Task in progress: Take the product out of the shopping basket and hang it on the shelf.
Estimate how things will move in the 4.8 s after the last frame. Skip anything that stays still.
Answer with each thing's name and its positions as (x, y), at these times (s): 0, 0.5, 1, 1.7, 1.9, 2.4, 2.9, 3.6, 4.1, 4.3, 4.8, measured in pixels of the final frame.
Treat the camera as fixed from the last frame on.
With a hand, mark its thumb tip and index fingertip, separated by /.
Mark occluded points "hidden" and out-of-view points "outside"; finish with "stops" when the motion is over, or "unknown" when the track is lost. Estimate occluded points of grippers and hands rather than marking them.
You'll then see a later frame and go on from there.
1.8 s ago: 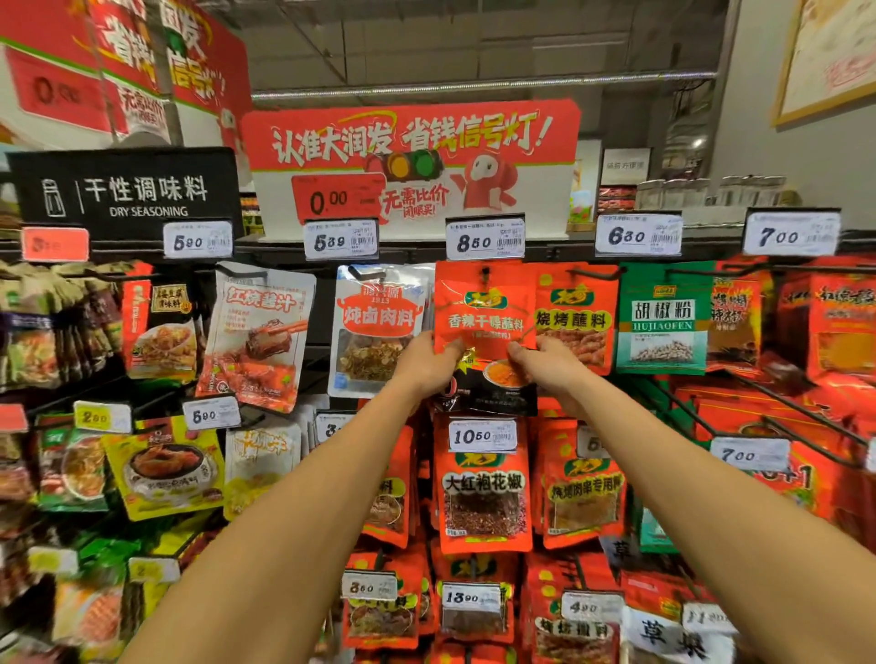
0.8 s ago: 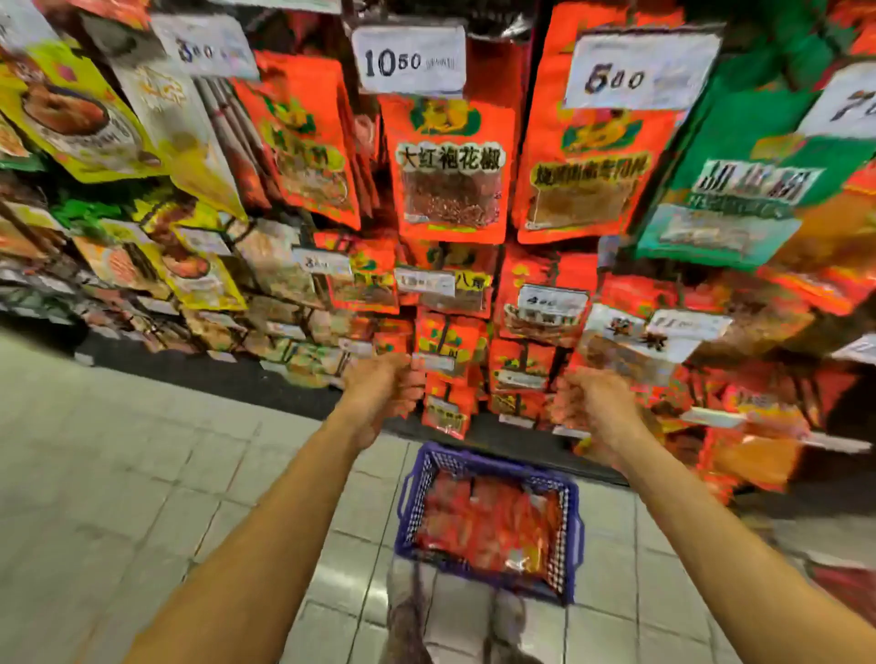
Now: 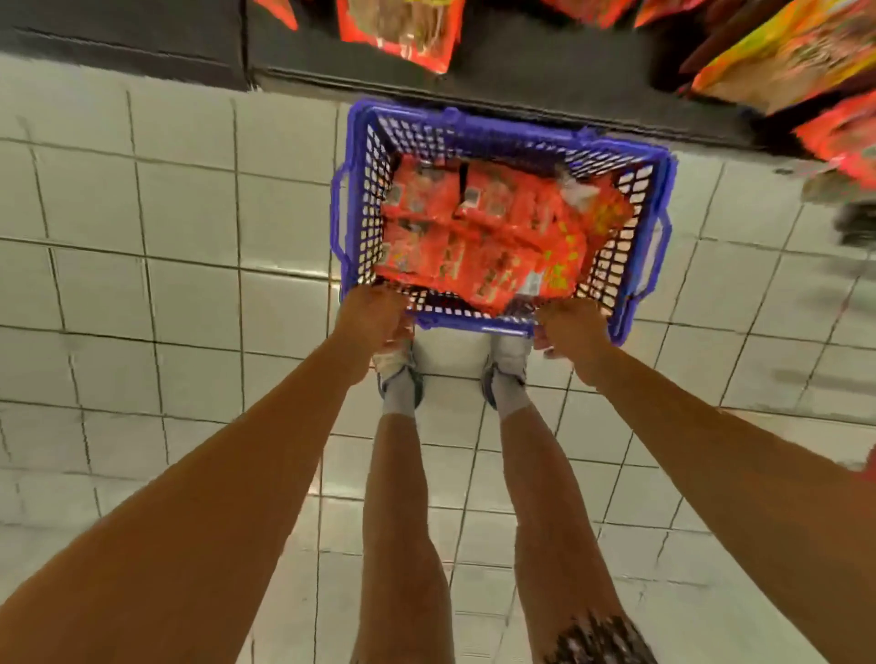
orange and black chili dip packet: (494, 274) (494, 263) (444, 256) (404, 241) (439, 255) (449, 246) (418, 260) hidden hidden hidden hidden
orange and black chili dip packet: (419, 256) (419, 256) (419, 256) (444, 256) (466, 278) (499, 257) (504, 251) hidden hidden hidden hidden
left hand: (402, 305)/(409, 306) (414, 304)/(421, 307) (426, 274)/(432, 288) (387, 261)/(392, 244) (413, 272)/(423, 260) (446, 279)/(452, 268) (460, 259)/(442, 244) unknown
right hand: (539, 321)/(531, 319) (492, 287)/(492, 286) (484, 239)/(462, 257) (467, 272)/(467, 289) (473, 276)/(465, 287) (498, 213)/(478, 245) (521, 237)/(522, 218) unknown

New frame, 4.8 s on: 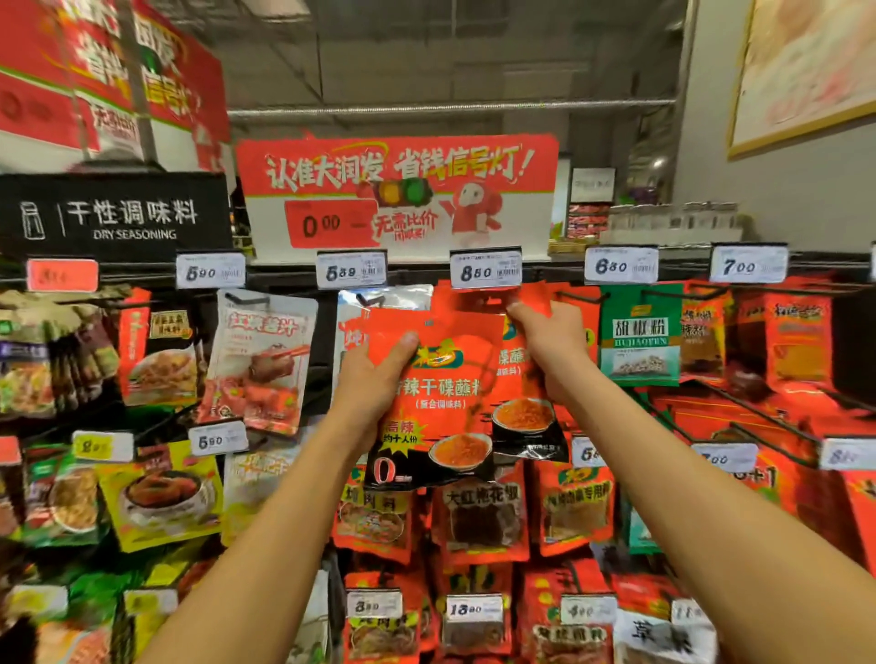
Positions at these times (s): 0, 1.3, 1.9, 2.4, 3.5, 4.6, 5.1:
orange and black chili dip packet: (434, 397) (481, 370) (480, 366) (481, 359) (478, 357) hidden hidden
orange and black chili dip packet: (523, 376) (541, 404) hidden hidden hidden hidden hidden
left hand: (416, 337)/(415, 345) (465, 312)/(461, 321) (484, 400)/(464, 363) (487, 389)/(463, 357) (494, 378)/(437, 347) outside outside
right hand: (509, 303)/(510, 320) (516, 296)/(514, 323) (493, 365)/(521, 337) (494, 366)/(531, 332) (499, 343)/(524, 337) outside outside

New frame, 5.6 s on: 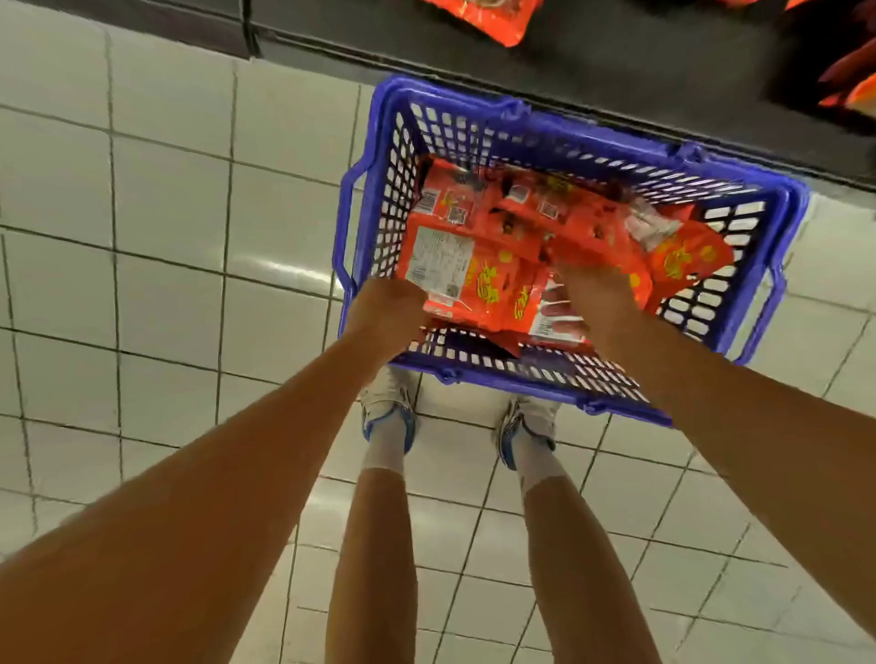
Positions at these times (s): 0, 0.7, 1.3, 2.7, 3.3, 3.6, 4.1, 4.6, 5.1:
orange and black chili dip packet: (554, 214) (501, 276) (411, 213) hidden hidden hidden hidden hidden hidden
orange and black chili dip packet: (465, 203) (465, 203) (487, 212) hidden hidden hidden hidden hidden hidden
left hand: (418, 303)/(423, 305) (471, 310)/(492, 262) (403, 239)/(404, 216) unknown
right hand: (551, 270)/(546, 283) (471, 286)/(461, 285) (519, 250)/(519, 250) unknown

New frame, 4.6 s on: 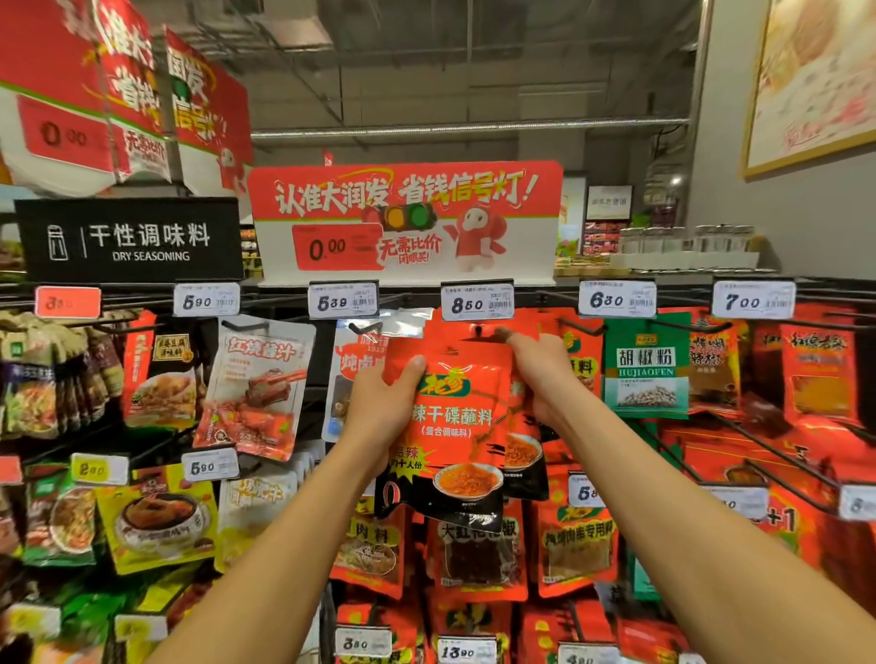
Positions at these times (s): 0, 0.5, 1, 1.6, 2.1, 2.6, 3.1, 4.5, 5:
orange and black chili dip packet: (445, 427) (481, 407) (482, 407) (478, 394) stops
orange and black chili dip packet: (520, 411) (532, 454) hidden hidden hidden hidden hidden hidden hidden
left hand: (419, 355)/(424, 368) (452, 327)/(451, 345) (463, 376)/(430, 360) (468, 439)/(446, 403) (456, 439)/(432, 398) (477, 424)/(452, 387) (424, 401)/(405, 382) outside outside
right hand: (492, 333)/(494, 344) (495, 324)/(504, 339) (493, 375)/(517, 359) (496, 430)/(511, 375) (485, 440)/(511, 394) (480, 395)/(517, 381) (528, 394)/(535, 383) outside outside

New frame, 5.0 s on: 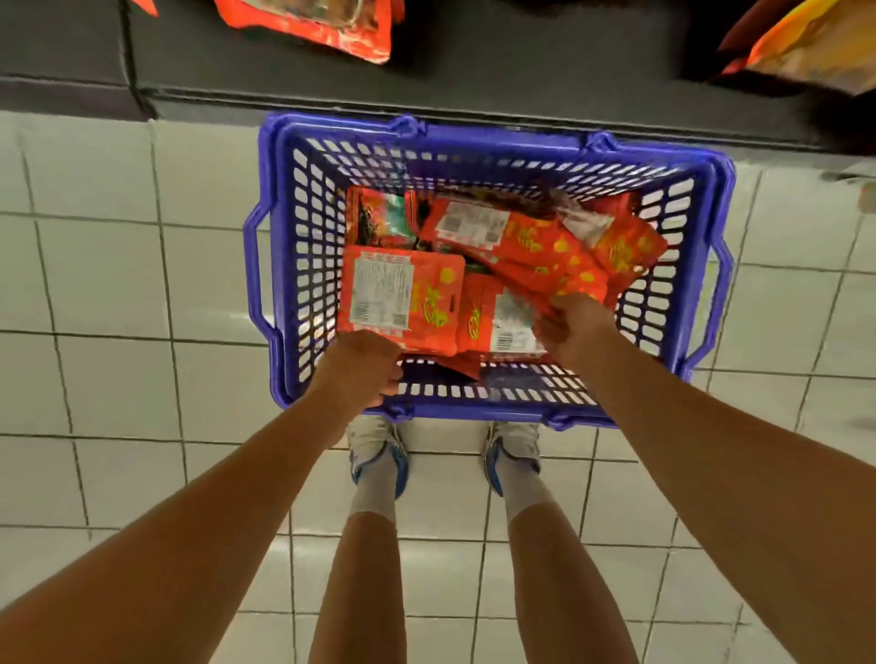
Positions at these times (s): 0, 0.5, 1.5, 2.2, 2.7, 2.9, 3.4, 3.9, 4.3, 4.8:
orange barbecue seasoning packet: (550, 267) (491, 340) (436, 277) (429, 285) (257, 191) hidden hidden hidden hidden hidden
orange barbecue seasoning packet: (613, 238) (613, 238) (567, 233) (540, 317) hidden hidden hidden hidden hidden hidden
left hand: (391, 352)/(398, 357) (450, 342)/(457, 286) (398, 307)/(413, 290) (457, 298)/(475, 306) (414, 422)/(436, 323) unknown
right hand: (543, 308)/(548, 304) (520, 367)/(525, 355) (588, 275)/(590, 263) (576, 204)/(570, 208) unknown

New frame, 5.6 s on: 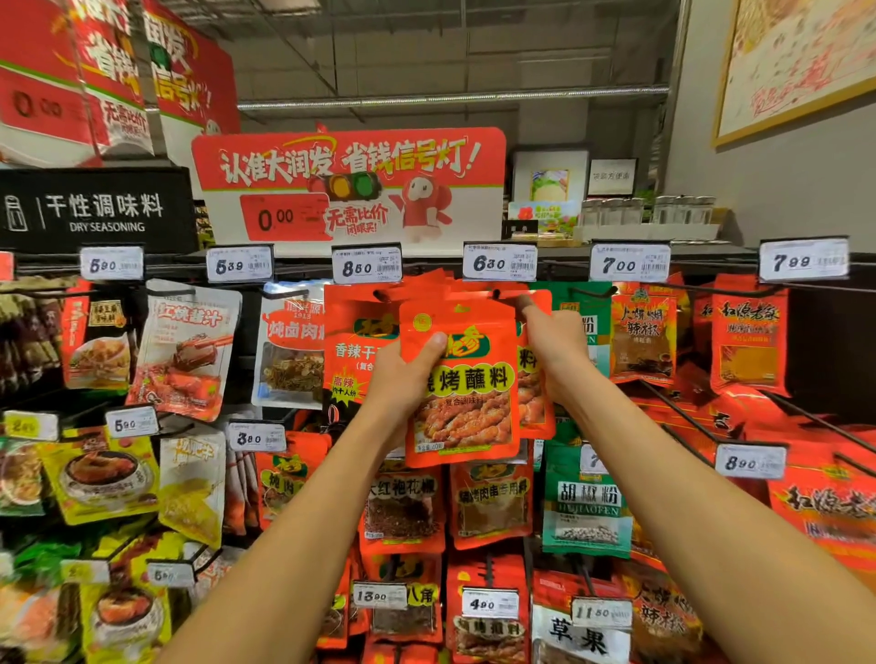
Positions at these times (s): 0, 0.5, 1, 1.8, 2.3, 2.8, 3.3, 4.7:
orange barbecue seasoning packet: (460, 381) (498, 363) (495, 365) (494, 346) (490, 343) (490, 343) hidden hidden
left hand: (441, 334)/(448, 342) (474, 297)/(481, 318) (469, 298)/(472, 323) (477, 354)/(456, 323) (462, 369)/(472, 368) (435, 571)/(451, 578) outside outside
right hand: (522, 291)/(531, 326) (551, 274)/(522, 305) (526, 294)/(521, 325) (522, 341)/(533, 356) (561, 381)/(550, 391) (558, 577)/(550, 593) outside outside

